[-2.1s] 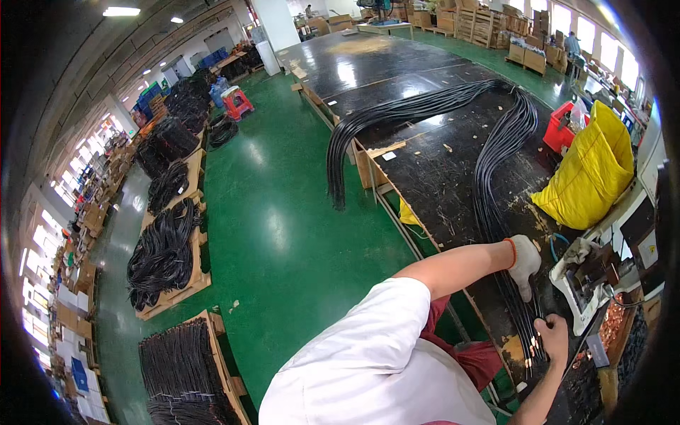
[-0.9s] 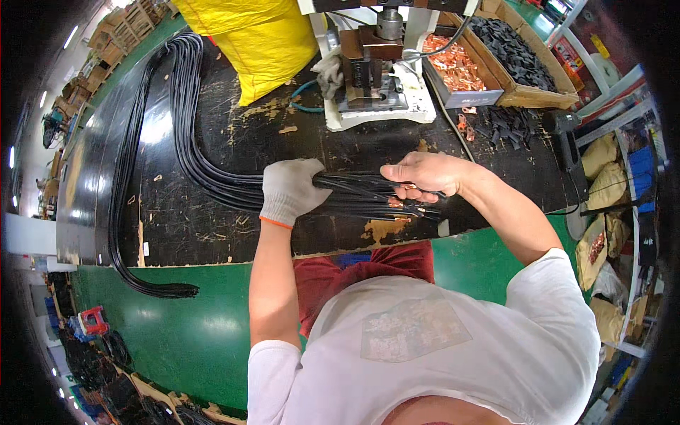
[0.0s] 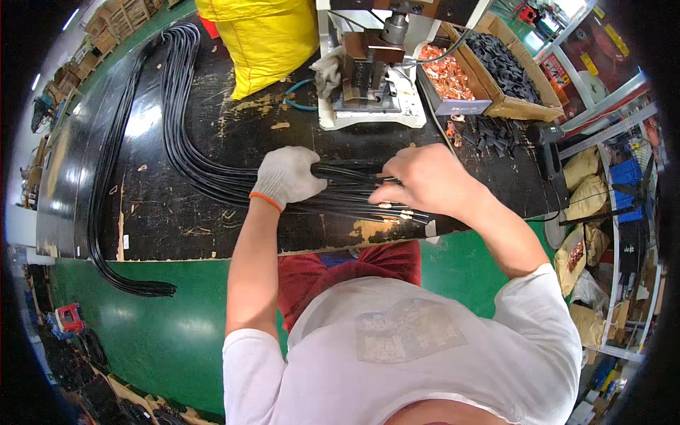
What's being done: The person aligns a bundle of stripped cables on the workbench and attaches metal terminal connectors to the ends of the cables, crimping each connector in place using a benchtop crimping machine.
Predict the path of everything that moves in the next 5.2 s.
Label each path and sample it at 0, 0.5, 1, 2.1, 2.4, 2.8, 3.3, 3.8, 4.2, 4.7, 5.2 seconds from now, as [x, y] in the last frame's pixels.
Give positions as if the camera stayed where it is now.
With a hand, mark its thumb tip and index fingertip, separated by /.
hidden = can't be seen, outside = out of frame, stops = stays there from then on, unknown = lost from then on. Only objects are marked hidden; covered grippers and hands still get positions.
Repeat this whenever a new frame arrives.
bundle of black cables: [183, 154] [187, 156] [184, 139] [196, 150] [205, 155] [203, 153] [189, 155] [177, 151] [174, 142] [176, 156] [175, 166]
left hand: [321, 184]/[310, 166] [333, 182]/[321, 161] [336, 188]/[322, 175] [336, 162]/[313, 180] [336, 162]/[314, 179] [334, 152]/[310, 164] [340, 159]/[317, 173] [360, 161]/[337, 168] [355, 152]/[338, 163] [354, 174]/[337, 174] [344, 232]/[324, 210]
right hand: [377, 197]/[397, 179] [461, 167]/[476, 175] [456, 168]/[452, 176] [376, 199]/[399, 212] [392, 211]/[412, 218] [432, 257]/[437, 265] [406, 255]/[409, 254] [405, 286]/[397, 291] unknown

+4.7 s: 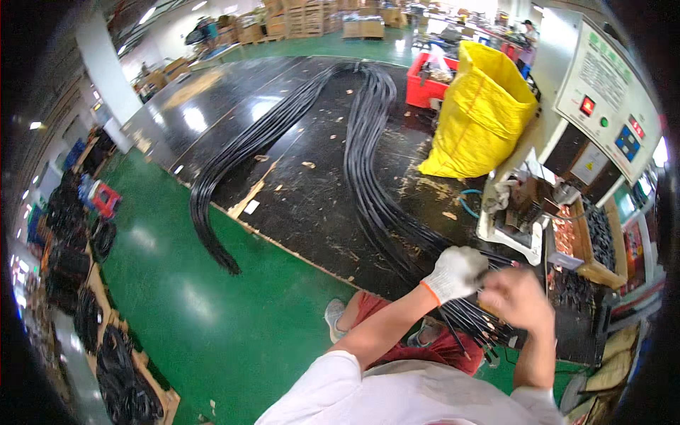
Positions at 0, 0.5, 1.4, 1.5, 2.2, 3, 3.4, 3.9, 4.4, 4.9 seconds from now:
bundle of black cables: [361, 181] [395, 197] [400, 191] [402, 190] [410, 189] [429, 202] [406, 183] [377, 176] [373, 170] [373, 191]
left hand: [487, 276]/[475, 271] [460, 315]/[455, 292] [466, 303]/[464, 287] [468, 302]/[466, 284] [433, 325]/[449, 318] [457, 316]/[460, 304] [495, 320]/[482, 300] [448, 297]/[467, 251] [444, 278]/[443, 243] [453, 287]/[447, 255]
right hand: [482, 299]/[490, 290] [475, 326]/[484, 316] [565, 330]/[561, 345] [562, 332]/[555, 347] [503, 348]/[480, 363] [498, 356]/[503, 366] [577, 314]/[565, 332] [502, 34]/[516, 38] [443, 290]/[472, 260] [465, 299]/[485, 264]

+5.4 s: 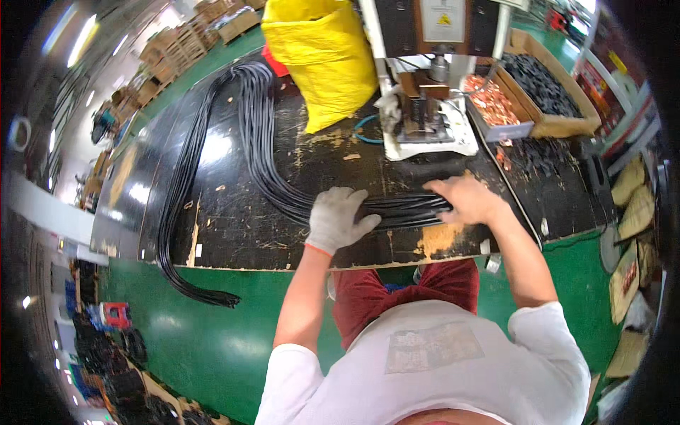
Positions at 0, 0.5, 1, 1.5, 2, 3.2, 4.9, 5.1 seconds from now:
bundle of black cables: [263, 175] [275, 168] [280, 161] [284, 162] [276, 179] [295, 165] stops
single black cable: hidden hidden hidden hidden hidden [325, 201] [318, 199] [311, 196]
left hand: [374, 217]/[363, 195] [383, 210]/[379, 192] [377, 208]/[368, 193] [397, 209]/[390, 194] [392, 207]/[387, 207] [426, 154]/[429, 142] [423, 149]/[428, 139] [421, 137]/[426, 129]
right hand: [445, 220]/[431, 184] [441, 228]/[447, 189] [434, 228]/[444, 192] [437, 229]/[448, 193] [449, 224]/[453, 203] [448, 146]/[451, 162] [507, 160]/[518, 166] [508, 165]/[514, 167]

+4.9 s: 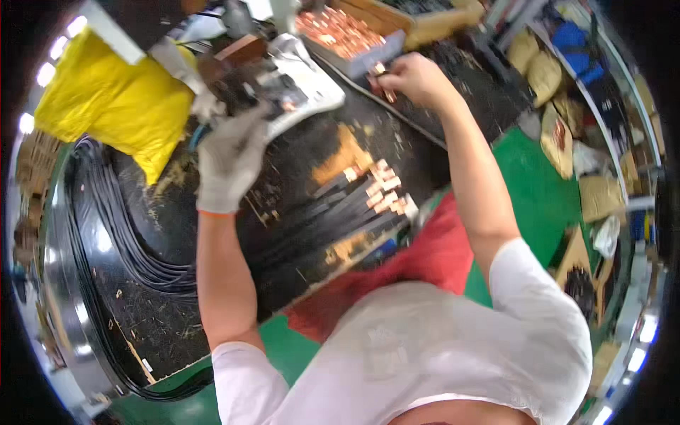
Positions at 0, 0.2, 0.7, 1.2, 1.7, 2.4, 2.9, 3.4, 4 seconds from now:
single black cable: [189, 266] [179, 269] [185, 279] [186, 275] [184, 280] [185, 279] [186, 273] [239, 217] [239, 217]
copper ring terminal: [382, 81] [376, 83] [294, 89] [269, 102] [272, 89] [270, 90] [275, 95] [335, 135] [335, 135]
left hand: [264, 135]/[265, 118] [254, 122]/[256, 108] [245, 134]/[244, 120] [242, 127]/[241, 118] [238, 121]/[233, 124] [236, 121]/[230, 126] [242, 125]/[240, 120] [336, 289]/[333, 275] [369, 285]/[362, 281]
right hand: [380, 87]/[395, 87] [382, 92]/[391, 90] [293, 80]/[294, 84] [273, 93]/[271, 98] [274, 81]/[270, 89] [273, 82]/[267, 88] [292, 54]/[292, 63] [461, 230]/[468, 227] [392, 279]/[390, 272]

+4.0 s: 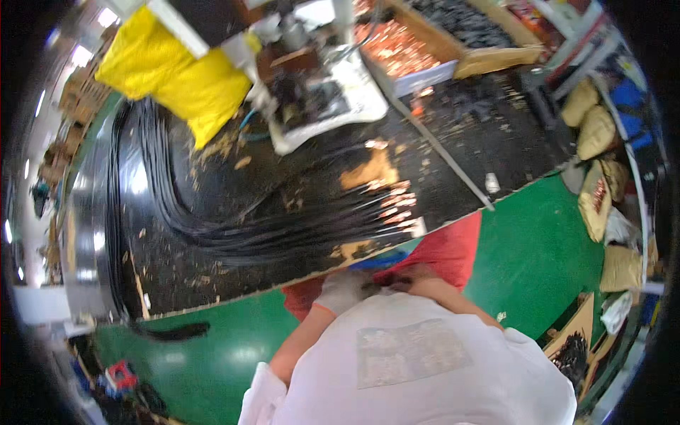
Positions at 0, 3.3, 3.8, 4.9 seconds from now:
right hand: [395, 289]/[397, 282] [394, 296]/[388, 287] [405, 283]/[404, 284] [476, 362]/[479, 363]

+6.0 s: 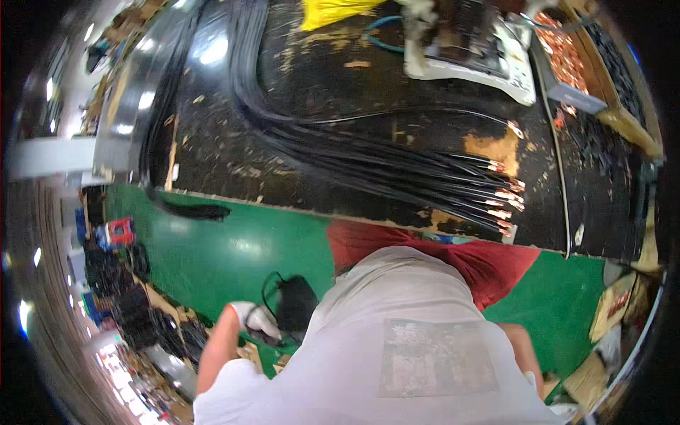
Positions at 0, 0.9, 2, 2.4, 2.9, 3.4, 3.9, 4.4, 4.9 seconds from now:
black mesh bag: [295, 304] [223, 185] [221, 142] [205, 111] stops
single black cable: hidden hidden hidden hidden hidden [461, 159] [323, 116] [324, 116] [330, 101]
left hand: [271, 336]/[270, 334] [149, 238]/[149, 218] [135, 92]/[132, 94] [117, 5]/outside [456, 186]/[463, 158] [440, 163]/[442, 152] [439, 124]/[434, 114] [480, 112]/[473, 99] [472, 91]/[471, 80]
right hand: [489, 346]/[484, 340] [252, 176]/[277, 174] [228, 169]/[249, 151] [481, 173]/[470, 152] [590, 85]/[585, 91] [478, 173]/[486, 160] [486, 133]/[496, 137] [502, 103]/[502, 123] [506, 86]/[504, 111]

